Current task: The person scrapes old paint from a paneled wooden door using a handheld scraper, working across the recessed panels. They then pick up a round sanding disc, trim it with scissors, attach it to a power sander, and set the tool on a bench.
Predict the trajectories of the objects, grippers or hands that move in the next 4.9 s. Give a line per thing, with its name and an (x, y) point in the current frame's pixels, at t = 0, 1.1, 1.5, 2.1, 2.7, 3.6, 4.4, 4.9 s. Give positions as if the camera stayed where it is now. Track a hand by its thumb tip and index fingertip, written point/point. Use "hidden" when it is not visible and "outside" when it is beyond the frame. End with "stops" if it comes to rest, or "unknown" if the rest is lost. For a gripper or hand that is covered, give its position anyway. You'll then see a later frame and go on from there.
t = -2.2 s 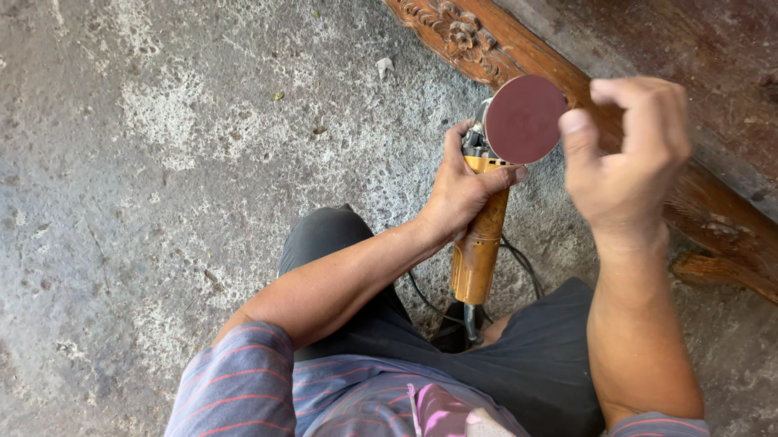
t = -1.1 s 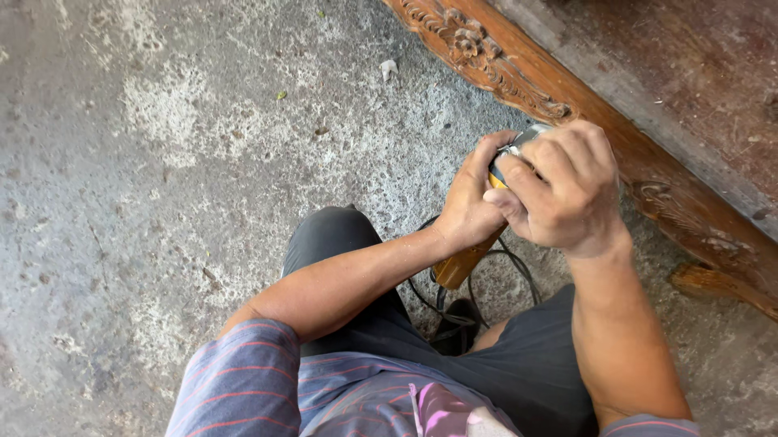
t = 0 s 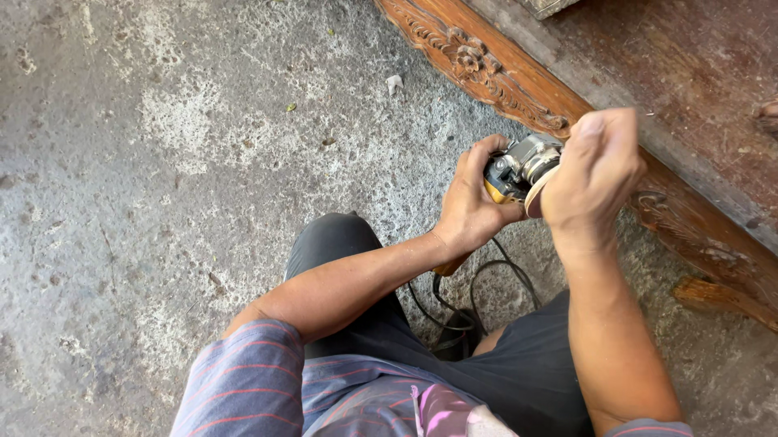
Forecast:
yellow power sander with sanding disc: (496, 200) (489, 219) (485, 202) (478, 204) (481, 213) (485, 178) (472, 204) (484, 203)
left hand: (530, 212)/(502, 143) (530, 210)/(509, 150) (523, 198)/(499, 136) (517, 195)/(498, 133) (518, 203)/(505, 147) (484, 161)/(495, 126) (496, 180)/(487, 123) (515, 186)/(496, 129)
right hand: (593, 112)/(577, 130) (521, 156)/(538, 173) (533, 175)/(556, 120) (536, 135)/(549, 125) (493, 159)/(521, 159) (567, 137)/(517, 117) (473, 184)/(498, 158) (521, 158)/(545, 128)

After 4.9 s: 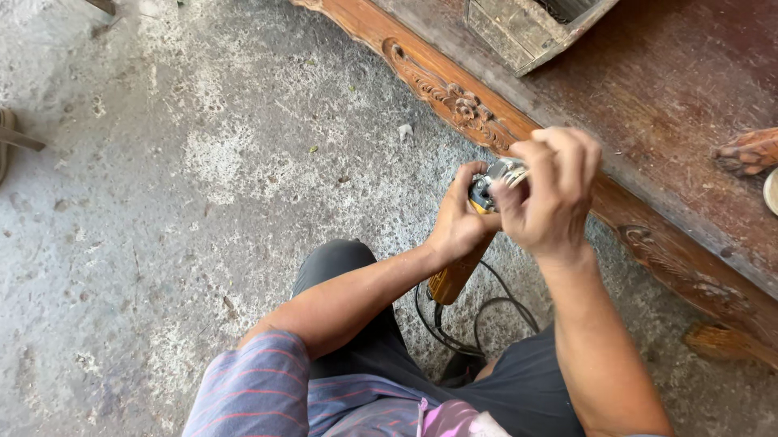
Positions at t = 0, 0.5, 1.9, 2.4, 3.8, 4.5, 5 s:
yellow power sander with sanding disc: (477, 231) (468, 238) (531, 255) hidden hidden hidden hidden
black power cord: (506, 299) (506, 299) (506, 299) (506, 299) (506, 299) outside outside
left hand: (506, 219)/(490, 169) (505, 215)/(491, 171) (462, 282)/(449, 207) unknown
right hand: (501, 186)/(525, 164) (479, 206)/(504, 202) (515, 310)/(482, 274) unknown

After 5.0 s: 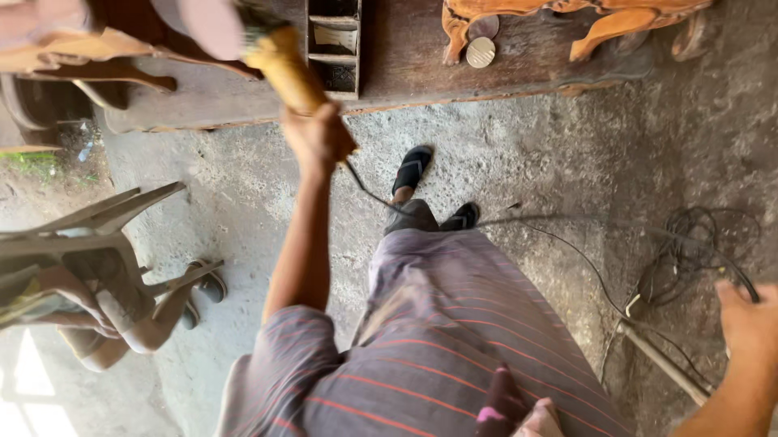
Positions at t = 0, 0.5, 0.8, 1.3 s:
yellow power sander with sanding disc: (282, 67) (404, 15) (403, 23) (392, 5)
black power cord: (583, 220) (544, 124) (532, 129) outside
left hand: (334, 107)/(312, 94) (427, 49)/(401, 43) (426, 43)/(393, 31) (433, 168)/(461, 132)
right hand: (717, 276)/(727, 275) (600, 243)/(607, 230) (588, 249)/(614, 223) (630, 71)/(614, 49)

